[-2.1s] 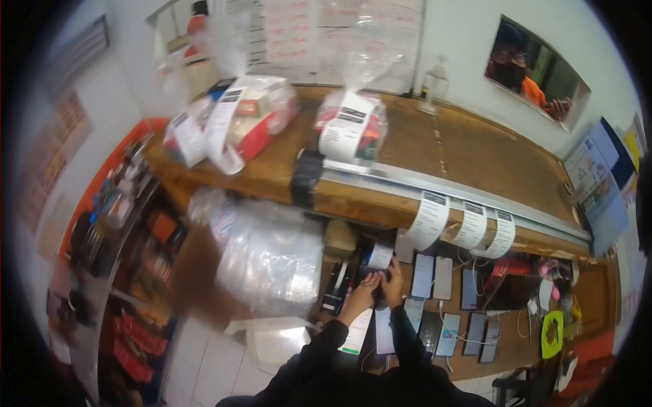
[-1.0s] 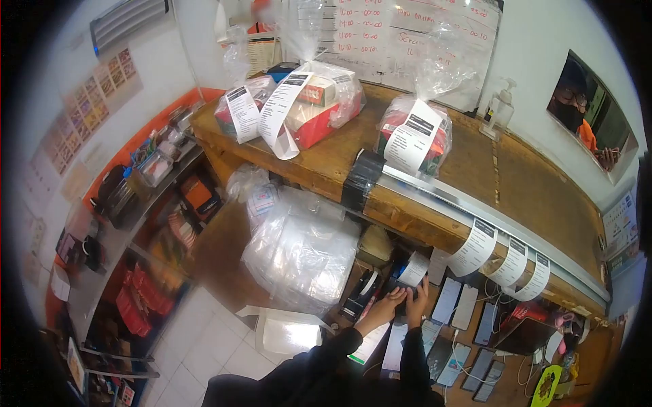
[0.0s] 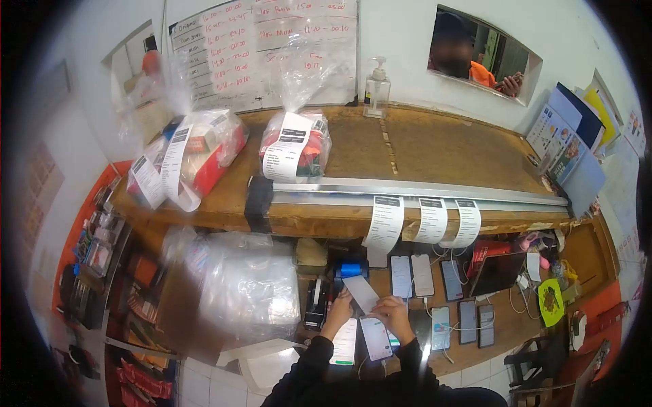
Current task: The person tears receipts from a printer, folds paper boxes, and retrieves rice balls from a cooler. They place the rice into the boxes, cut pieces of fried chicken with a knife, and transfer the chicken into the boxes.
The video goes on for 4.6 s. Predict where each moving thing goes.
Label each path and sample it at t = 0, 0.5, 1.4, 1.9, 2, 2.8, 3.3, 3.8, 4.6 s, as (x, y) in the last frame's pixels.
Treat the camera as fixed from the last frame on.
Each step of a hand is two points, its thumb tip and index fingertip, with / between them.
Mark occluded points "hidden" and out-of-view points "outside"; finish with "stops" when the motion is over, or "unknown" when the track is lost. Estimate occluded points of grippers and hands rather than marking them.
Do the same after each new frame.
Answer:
printed receipt: (362, 294) (364, 295) (361, 322) (356, 325) (353, 324) (348, 323) (337, 334) (355, 332) (354, 334)
left hand: (348, 305)/(356, 293) (347, 305)/(356, 292) (358, 328)/(354, 311) (352, 332)/(349, 317) (350, 329)/(347, 315) (344, 328)/(340, 315) (331, 333)/(328, 323) (354, 330)/(349, 319) (353, 333)/(350, 322)
right hand: (371, 315)/(374, 311) (379, 315)/(380, 312) (502, 240)/(490, 257) (496, 170)/(498, 179) (494, 171)/(497, 180) (495, 173)/(495, 181) (493, 174)/(495, 183) (495, 174)/(494, 184) (481, 170)/(486, 183)

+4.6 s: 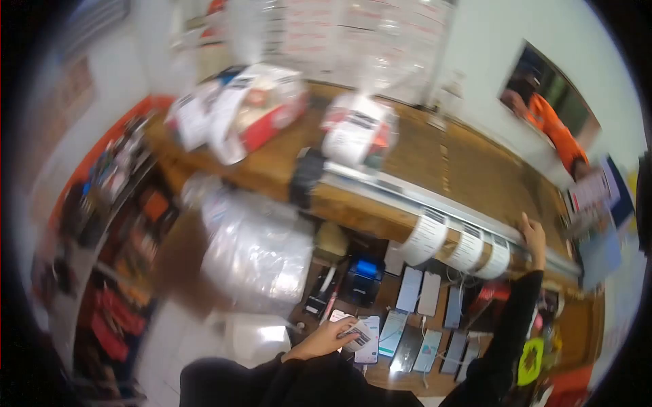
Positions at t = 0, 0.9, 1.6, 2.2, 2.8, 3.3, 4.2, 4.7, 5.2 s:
printed receipt: (357, 335) (220, 338) (283, 337) (291, 315) (136, 388) hidden hidden hidden hidden
large plastic bag of boxed food: (257, 107) (260, 102) (536, 179) (534, 186) hidden hidden hidden hidden hidden
white and navy paper box: (257, 339) (257, 339) (257, 339) (254, 336) (252, 333) outside hidden hidden hidden
left hand: (356, 334)/(356, 322) (210, 340)/(208, 332) (280, 337)/(276, 328) (284, 317)/(262, 297) (128, 404)/(113, 389) unknown
right hand: (521, 214)/(521, 228) (288, 40)/(303, 46) (558, 144)/(561, 146) (543, 178)/(546, 161) (250, 361)/(240, 350) outside unknown

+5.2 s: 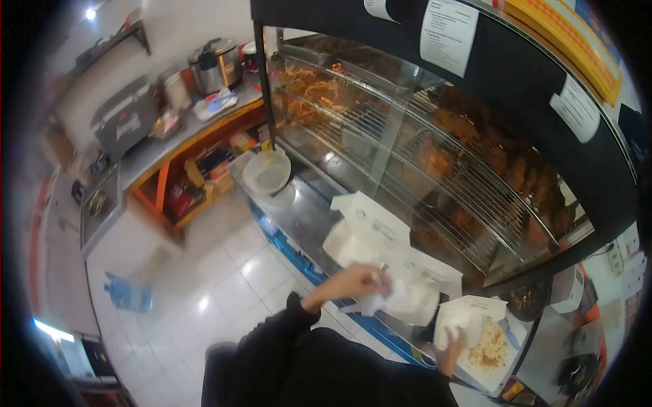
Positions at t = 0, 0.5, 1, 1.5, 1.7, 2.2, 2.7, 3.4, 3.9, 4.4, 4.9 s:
printed receipt: (375, 295) (335, 9) (355, 11) stops
white and navy paper box: hidden hidden hidden hidden hidden hidden hidden (167, 122) (192, 154) (205, 153) (188, 166)
left hand: (380, 289)/(382, 285) outside outside (271, 8)/outside (210, 37)/(236, 13) (161, 92)/(181, 76) (134, 109)/(150, 94) (182, 172)/(179, 160) (198, 202)/(189, 188) (181, 203)/(178, 203) (192, 206)/(184, 206)
right hand: (434, 347)/(448, 330) (409, 329)/(432, 325) (464, 305)/(488, 294) unknown

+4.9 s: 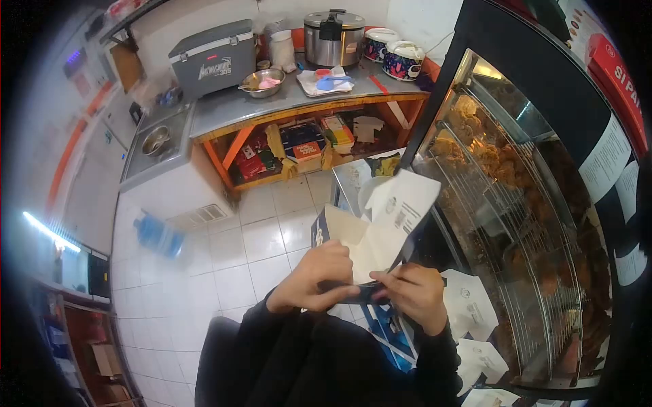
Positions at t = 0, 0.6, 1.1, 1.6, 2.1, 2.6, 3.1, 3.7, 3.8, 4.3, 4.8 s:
white and navy paper box: (369, 239) (366, 217) (420, 265) (450, 273) (444, 267) (417, 274) (420, 279) (429, 264) stops
small pink-printed wrapped packet: hidden hidden hidden hidden hidden hidden hidden hidden hidden (270, 52) (283, 60)
left hand: (356, 296)/(341, 288) (304, 219)/(311, 199) (397, 243)/(394, 239) (438, 260)/(442, 266) (446, 284)/(452, 282) (377, 273)/(377, 274) (394, 264)/(402, 261) (291, 223)/(304, 213) (269, 208)/(280, 198) (237, 132)/(242, 126) (242, 95)/(246, 91)
right hand: (377, 296)/(375, 273) (411, 247)/(430, 216) (419, 283)/(444, 260) (422, 307)/(447, 289) (435, 299)/(470, 281) (427, 343)/(426, 339) (435, 348)/(443, 339) (396, 240)/(400, 234) (350, 198)/(352, 192) (301, 92)/(302, 90) (285, 76)/(288, 70)

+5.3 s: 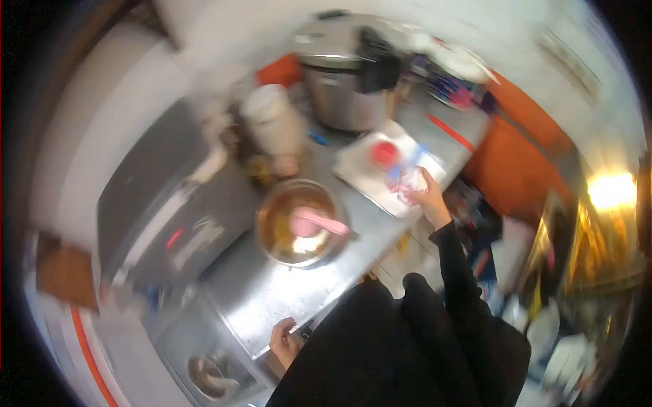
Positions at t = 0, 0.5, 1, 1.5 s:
small pink-printed wrapped packet: (407, 183) (545, 371) hidden hidden
left hand: (290, 333)/(294, 322) (369, 318)/(378, 315) (372, 329)/(381, 325) (123, 301)/(109, 291)
right hand: (405, 192)/(408, 171) (547, 364)/(548, 369) (546, 345)/(549, 340) (533, 273)/(541, 265)

